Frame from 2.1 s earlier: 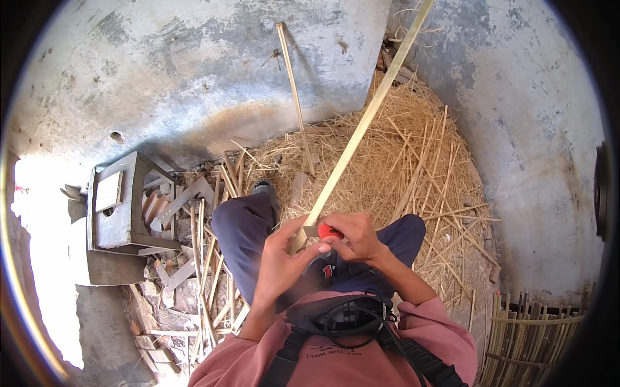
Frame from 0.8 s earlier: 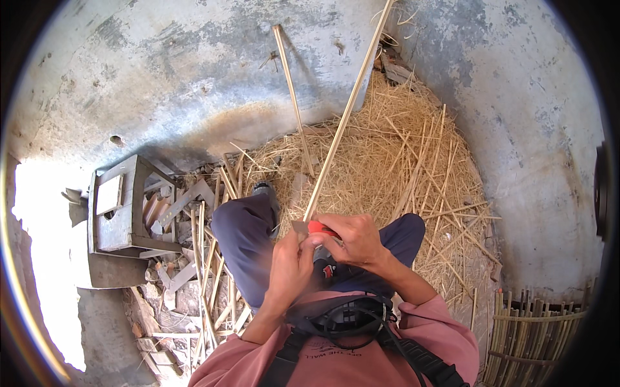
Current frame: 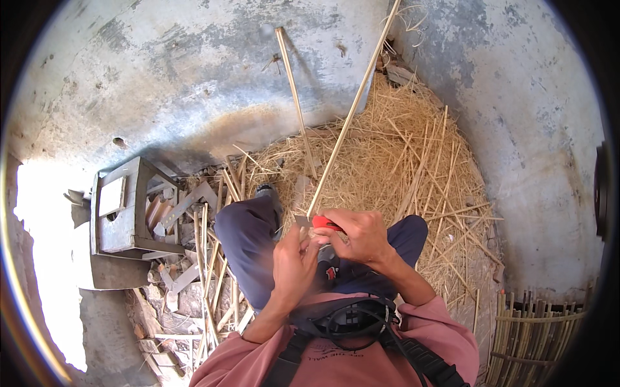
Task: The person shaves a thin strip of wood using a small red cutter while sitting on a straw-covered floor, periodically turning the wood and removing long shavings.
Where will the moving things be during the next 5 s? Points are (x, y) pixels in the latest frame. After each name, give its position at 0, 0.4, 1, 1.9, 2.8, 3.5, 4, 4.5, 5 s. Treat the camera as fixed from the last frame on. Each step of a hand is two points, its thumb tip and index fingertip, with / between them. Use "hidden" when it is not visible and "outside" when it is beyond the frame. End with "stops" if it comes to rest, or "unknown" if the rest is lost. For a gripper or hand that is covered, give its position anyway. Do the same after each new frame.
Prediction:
long flat bamboo strip: (349, 122) (353, 119) (354, 118) (355, 146) (361, 130) (363, 133) (359, 133) (352, 130) (349, 128)
red utility cutter: (323, 223) (326, 220) (325, 217) (360, 174) (327, 229) (328, 235) (326, 235) (323, 233) (321, 230)
left hand: (325, 234)/(311, 232) (315, 231)/(306, 229) (310, 233)/(303, 221) (303, 247)/(311, 242) (323, 239)/(315, 217) (325, 247)/(315, 235) (327, 245)/(313, 232) (322, 240)/(304, 228) (316, 236)/(299, 229)
right hand: (319, 230)/(323, 215) (320, 229)/(326, 214) (321, 224)/(326, 211) (352, 182)/(356, 172) (325, 238)/(327, 222) (324, 245)/(323, 230) (323, 245)/(322, 228) (317, 243)/(321, 230) (313, 239)/(321, 226)

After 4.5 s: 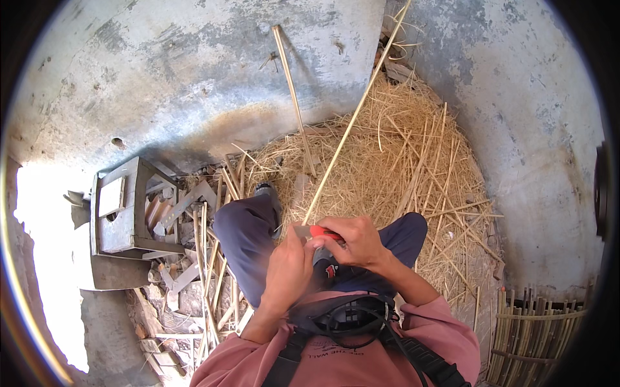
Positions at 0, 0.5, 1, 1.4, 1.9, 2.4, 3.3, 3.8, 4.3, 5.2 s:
long flat bamboo strip: (350, 128) (346, 125) (349, 120) (346, 121) (342, 122) (335, 128) (339, 156) (344, 176) (350, 177) (323, 161)
red utility cutter: (321, 231) (319, 228) (319, 218) (322, 211) (319, 207) (317, 205) (361, 142) (393, 108) (409, 100) (400, 143)
left hand: (320, 238)/(302, 227) (314, 235)/(297, 228) (313, 227)/(301, 222) (312, 227)/(301, 229) (305, 225)/(297, 227) (301, 225)/(293, 229) (303, 244)/(295, 246) (299, 262)/(291, 266) (294, 265)/(289, 270) (278, 235)/(285, 249)
right hand: (316, 242)/(319, 229) (311, 238)/(319, 225) (313, 227)/(320, 216) (317, 220)/(323, 208) (317, 216)/(322, 207) (315, 214)/(321, 203) (355, 147)/(361, 145) (388, 109)/(387, 105) (403, 98)/(403, 107) (388, 139)/(385, 139)

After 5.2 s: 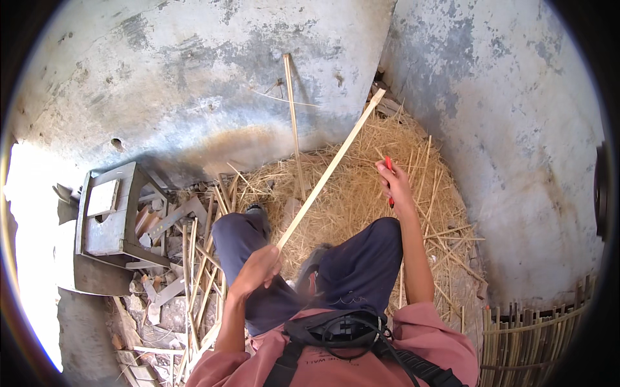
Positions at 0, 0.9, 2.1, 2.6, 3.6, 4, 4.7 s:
long flat bamboo strip: (322, 182) (310, 192) (320, 185) (398, 169) (329, 205) (341, 199) (349, 181)
red utility cutter: (389, 168) (378, 163) (418, 157) (469, 195) (380, 169) (423, 150) (398, 145)
left hand: (276, 247)/(282, 262) (274, 217)/(258, 204) (198, 181)/(203, 204) (225, 193)/(216, 184) (318, 218)/(314, 215) (315, 229)/(320, 234) (320, 235)/(325, 238)
right hand: (379, 165)/(376, 165) (367, 174)/(376, 169) (402, 159)/(407, 170) (455, 196)/(457, 201) (362, 178)/(362, 170) (400, 143)/(403, 132) (374, 147)/(371, 143)

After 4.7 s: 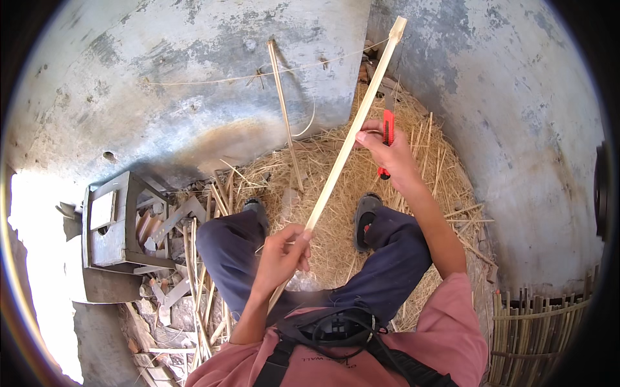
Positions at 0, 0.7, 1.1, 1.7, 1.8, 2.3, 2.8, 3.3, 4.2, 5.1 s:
long flat bamboo strip: (334, 174) (333, 177) (336, 181) (334, 168) (335, 150) (330, 134) (332, 135) (327, 132) stops
red utility cutter: (388, 131) (378, 132) (378, 133) (385, 127) (369, 145) (319, 223) (315, 224) (314, 217) (314, 210) (323, 210)
left hand: (307, 235)/(313, 237) (304, 228)/(317, 233) (306, 232)/(319, 239) (305, 243)/(307, 236) (309, 241)/(301, 227) (325, 241)/(299, 214) (317, 234)/(302, 214) (312, 225)/(304, 219) (315, 220)/(301, 219) (296, 223)/(298, 222)
right hand: (360, 135)/(358, 130) (356, 133)/(351, 131) (359, 135)/(352, 137) (375, 129)/(366, 132) (368, 148)/(360, 152) (317, 234)/(320, 218) (312, 232)/(314, 220) (310, 229)/(317, 215) (309, 221)/(321, 209) (319, 219)/(324, 207)

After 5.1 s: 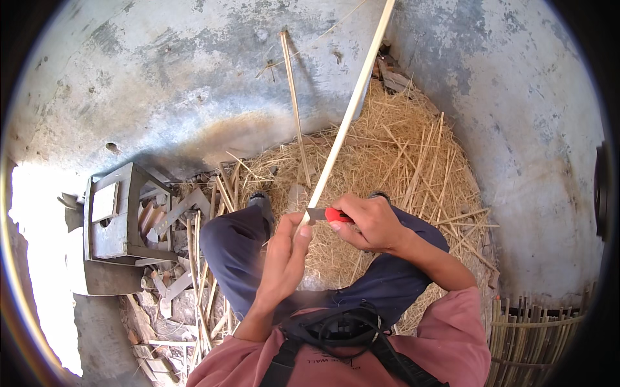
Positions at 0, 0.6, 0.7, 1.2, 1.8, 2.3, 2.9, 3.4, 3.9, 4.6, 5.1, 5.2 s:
long flat bamboo strip: (344, 128) (343, 130) (340, 130) (337, 130) (336, 128) (336, 124) (342, 140) (347, 153) (336, 164) (339, 186) stops
red utility cutter: (335, 215) (334, 220) (331, 223) (330, 221) (329, 217) (332, 209) (353, 177) (369, 151) (367, 136) (390, 94) (398, 97) (403, 107)
left hand: (306, 227)/(308, 225) (325, 231)/(314, 222) (327, 232)/(313, 221) (328, 230)/(307, 229) (325, 226)/(307, 226) (327, 225)/(309, 229) (317, 240)/(309, 243) (310, 252)/(304, 257) (301, 262)/(296, 266) (296, 281)/(292, 282) (288, 279)/(286, 285) (285, 277)/(284, 283)
right hand: (331, 224)/(336, 212) (330, 230)/(333, 215) (328, 234)/(331, 218) (325, 234)/(328, 216) (323, 230)/(330, 214) (329, 220)/(333, 204) (347, 184)/(351, 171) (364, 156)/(367, 148) (362, 139)/(362, 133) (384, 94)/(386, 95) (392, 91)/(385, 98) (396, 92)/(387, 101)

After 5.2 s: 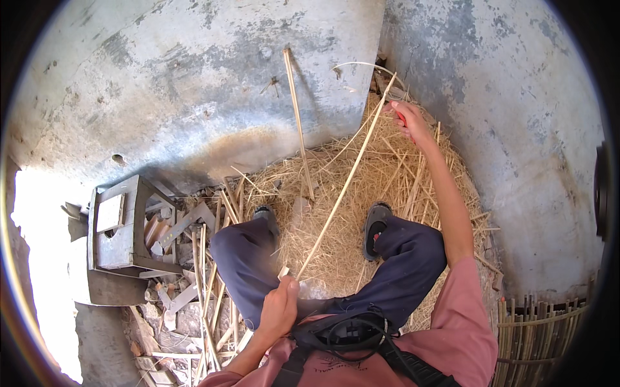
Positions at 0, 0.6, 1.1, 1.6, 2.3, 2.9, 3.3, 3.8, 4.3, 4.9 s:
long flat bamboo strip: (344, 191) (340, 190) (318, 178) (333, 174) (338, 169) (325, 160) (333, 164) (324, 174) (315, 159) (313, 147)
red utility cutter: (401, 118) (398, 120) (377, 149) (373, 136) (375, 135) (344, 188) (347, 186) (341, 187) (321, 214) (317, 220)
left hand: (294, 282)/(293, 289) (294, 278)/(291, 282) (288, 266)/(284, 271) (298, 266)/(293, 268) (315, 242)/(307, 232) (306, 227)/(317, 223) (311, 227)/(323, 221) (318, 235)/(321, 240) (313, 229)/(313, 228) (324, 228)/(307, 225)
right hand: (394, 104)/(385, 113) (396, 111)/(384, 116) (366, 139)/(357, 147) (355, 138)/(350, 138) (354, 139)/(353, 137) (340, 197)/(340, 188) (330, 195)/(330, 187) (331, 197)/(335, 196) (319, 224)/(325, 214) (314, 231)/(323, 219)

